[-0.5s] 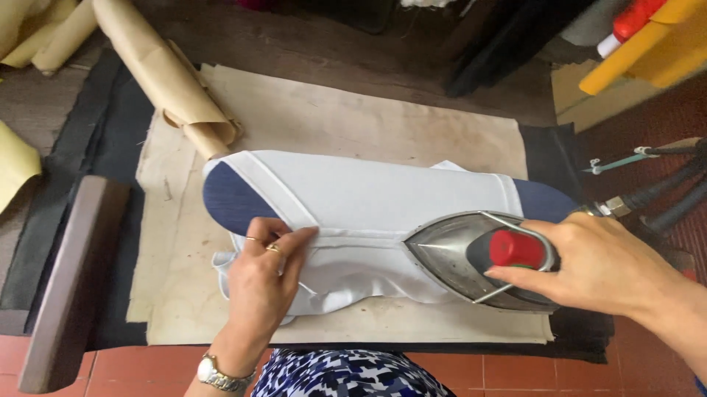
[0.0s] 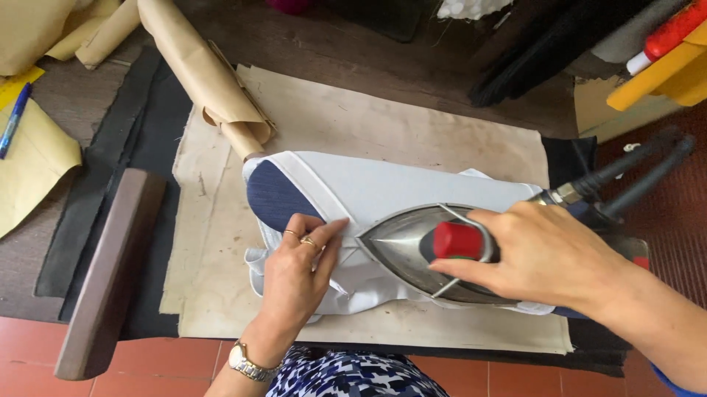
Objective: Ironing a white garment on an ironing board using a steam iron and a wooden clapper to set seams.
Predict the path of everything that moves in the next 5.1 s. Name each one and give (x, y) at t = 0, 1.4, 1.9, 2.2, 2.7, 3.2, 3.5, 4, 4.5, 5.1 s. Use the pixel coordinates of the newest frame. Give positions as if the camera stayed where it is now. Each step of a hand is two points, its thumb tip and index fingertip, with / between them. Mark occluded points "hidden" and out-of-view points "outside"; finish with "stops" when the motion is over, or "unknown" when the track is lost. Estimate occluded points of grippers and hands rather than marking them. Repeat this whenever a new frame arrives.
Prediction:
steam iron with red button: (458, 253) (593, 143) (427, 117) stops
brown wooden clapper: (110, 273) (472, 235) (312, 222) (232, 216) (119, 208) (155, 195) stops
white garment: (370, 221) (370, 221) (370, 221) (370, 221) (370, 221) (395, 239) (406, 231) (400, 232) (392, 258) (411, 240)
left hand: (332, 242)/(340, 221) (494, 246)/(519, 226) unknown
right hand: (435, 268)/(488, 257) (607, 122)/(628, 112) (427, 109)/(437, 97) (492, 70)/(490, 58) (620, 211)/(607, 217) (546, 227)/(553, 230) (581, 200)/(581, 203) (536, 321)/(526, 327) (509, 319)/(519, 309) (568, 233)/(588, 242)

